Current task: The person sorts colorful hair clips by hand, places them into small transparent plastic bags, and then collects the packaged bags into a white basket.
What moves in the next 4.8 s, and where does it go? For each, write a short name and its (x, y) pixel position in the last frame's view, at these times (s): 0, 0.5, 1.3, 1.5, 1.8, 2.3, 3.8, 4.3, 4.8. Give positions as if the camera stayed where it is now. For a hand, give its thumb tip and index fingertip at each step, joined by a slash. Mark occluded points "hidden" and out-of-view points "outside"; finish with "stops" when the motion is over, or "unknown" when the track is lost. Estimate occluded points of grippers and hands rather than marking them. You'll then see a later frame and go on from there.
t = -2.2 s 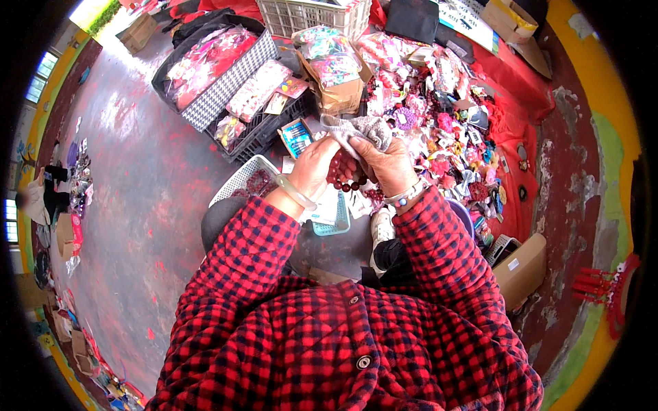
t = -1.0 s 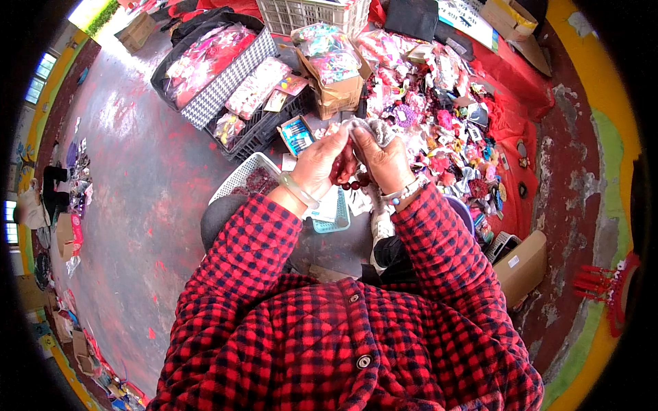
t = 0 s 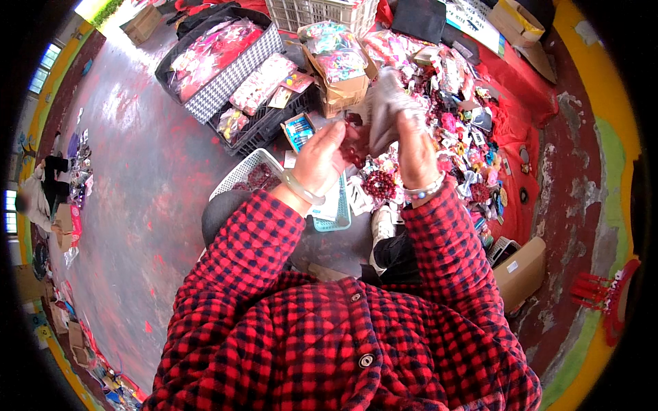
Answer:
dark red bead bracelet: (354, 142) hidden hidden hidden (318, 127) (316, 127) (353, 152) (340, 135) (352, 162)
grey cloth: (389, 108) (333, 149) (353, 136) (360, 126) (371, 123) (432, 157) (375, 156) (372, 153) (377, 159)
left hand: (335, 126)/(355, 123) (295, 108)/(334, 105) (334, 130)/(367, 123) (313, 116)/(359, 117) (281, 107)/(313, 113) (300, 107)/(306, 124) (353, 121)/(365, 121) (323, 111)/(337, 116) (355, 128)/(362, 140)
right hand: (400, 116)/(382, 106) (330, 172)/(324, 138) (346, 140)/(348, 113) (361, 133)/(353, 118) (409, 105)/(380, 101) (415, 135)/(421, 124) (370, 129)/(372, 118) (376, 130)/(365, 125) (377, 128)/(366, 133)

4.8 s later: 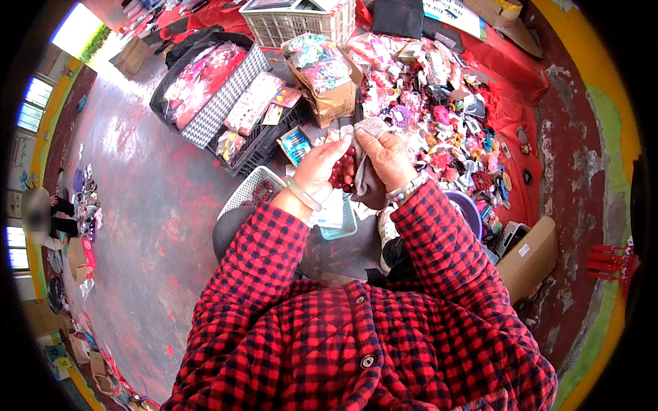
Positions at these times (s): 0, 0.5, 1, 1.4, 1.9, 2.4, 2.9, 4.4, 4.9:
dark red bead bracelet: (343, 170) (331, 145) (343, 151) (342, 149) (345, 152) (324, 162) (324, 178) (372, 182) (354, 184)
grey cloth: (368, 162) (364, 152) (369, 166) (368, 154) (374, 160) (511, 195) (459, 286) hidden hidden
left hand: (342, 136)/(350, 146) (309, 120)/(330, 128) (318, 123)/(335, 139) (320, 126)/(341, 133) (322, 126)/(344, 141) (317, 133)/(329, 144) (323, 151)/(326, 163) (289, 213)/(287, 211) (290, 216)/(289, 214)
right hand: (363, 133)/(354, 139) (358, 140)/(348, 137) (375, 123)/(361, 130) (359, 137)/(352, 139) (387, 120)/(375, 133) (513, 210)/(509, 199) (467, 286)/(471, 278) (366, 169)/(358, 160) (358, 173)/(349, 165)

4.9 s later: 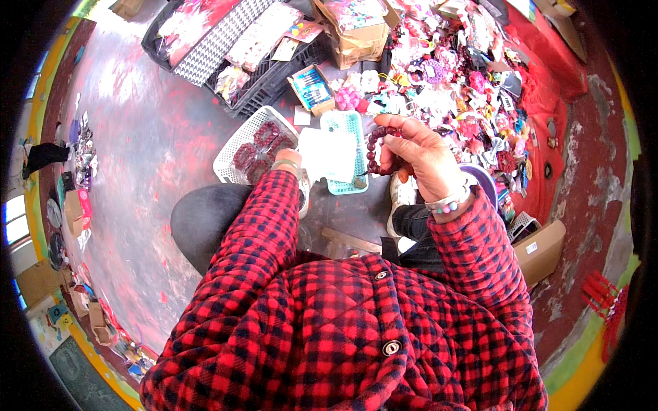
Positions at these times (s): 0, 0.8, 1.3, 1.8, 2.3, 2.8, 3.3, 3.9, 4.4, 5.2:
dark red bead bracelet: (383, 150) (389, 147) (368, 130) (375, 148) (379, 141) (396, 135) (403, 134) (400, 143) (397, 144) (406, 151)
small clear plastic bag: hidden hidden (344, 99) (354, 98) (377, 97) (397, 79) (414, 81) (397, 91) (383, 97) (389, 104)
small clear plastic bag: hidden hidden (341, 99) (351, 98) (354, 96) (332, 81) (312, 81) (277, 136) hidden hidden
left hand: (296, 162)/(295, 160) (291, 157)/(285, 150) (317, 108)/(321, 109) (356, 107)/(361, 104) (351, 107)/(352, 105) (314, 91)/(314, 92) (279, 99)/(282, 98) (269, 141)/(273, 139) (286, 148)/(284, 146) (315, 153)/(315, 155)
right hand: (391, 137)/(380, 124) (391, 132)/(379, 118) (355, 139)/(354, 113) (370, 127)/(364, 107) (384, 117)/(373, 113) (412, 101)/(405, 105) (420, 103)/(413, 102) (411, 106)/(403, 106) (405, 111)/(400, 112) (409, 123)/(403, 120)

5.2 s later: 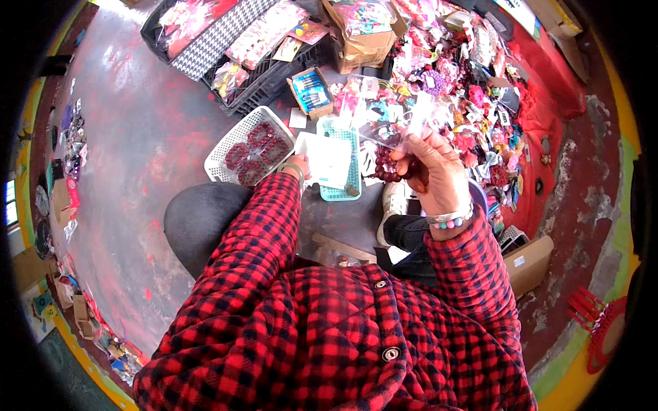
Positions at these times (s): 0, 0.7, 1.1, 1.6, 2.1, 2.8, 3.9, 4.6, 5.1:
dark red bead bracelet: (409, 167) (428, 125) (440, 96) (401, 103) (425, 122) (400, 130) (428, 119) (410, 130) (396, 139)
small clear plastic bag: (396, 118) (404, 90) (400, 74) (393, 22) (418, 70) (391, 95) (381, 90) (379, 132) (385, 97)
left hand: (308, 157)/(308, 159) (375, 90)/(365, 57) (366, 32)/(371, 37) (383, 65)/(390, 51) (406, 111)/(424, 81) (386, 104)/(395, 99) (366, 83)/(374, 78) (377, 126)/(378, 121) (382, 103)/(375, 99)
right hand: (414, 139)/(409, 136) (427, 124)/(418, 113) (454, 72)/(442, 78) (435, 80)/(410, 83) (445, 91)/(437, 90) (404, 108)/(401, 102) (434, 88)/(427, 95) (391, 134)/(388, 136) (399, 114)/(396, 113)

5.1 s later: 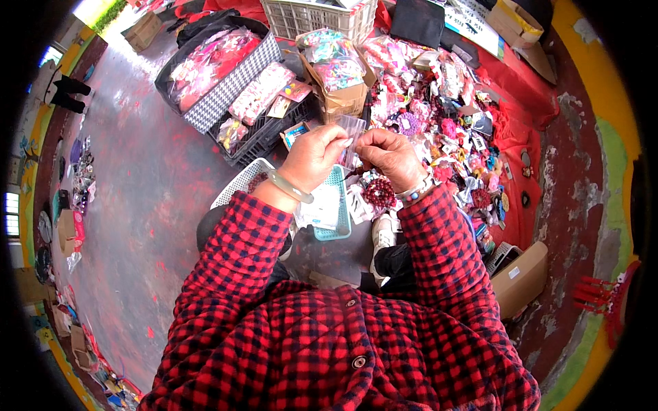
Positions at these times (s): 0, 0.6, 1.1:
left hand: (346, 143)/(342, 140) (346, 148)/(352, 145) (347, 151)/(348, 152)

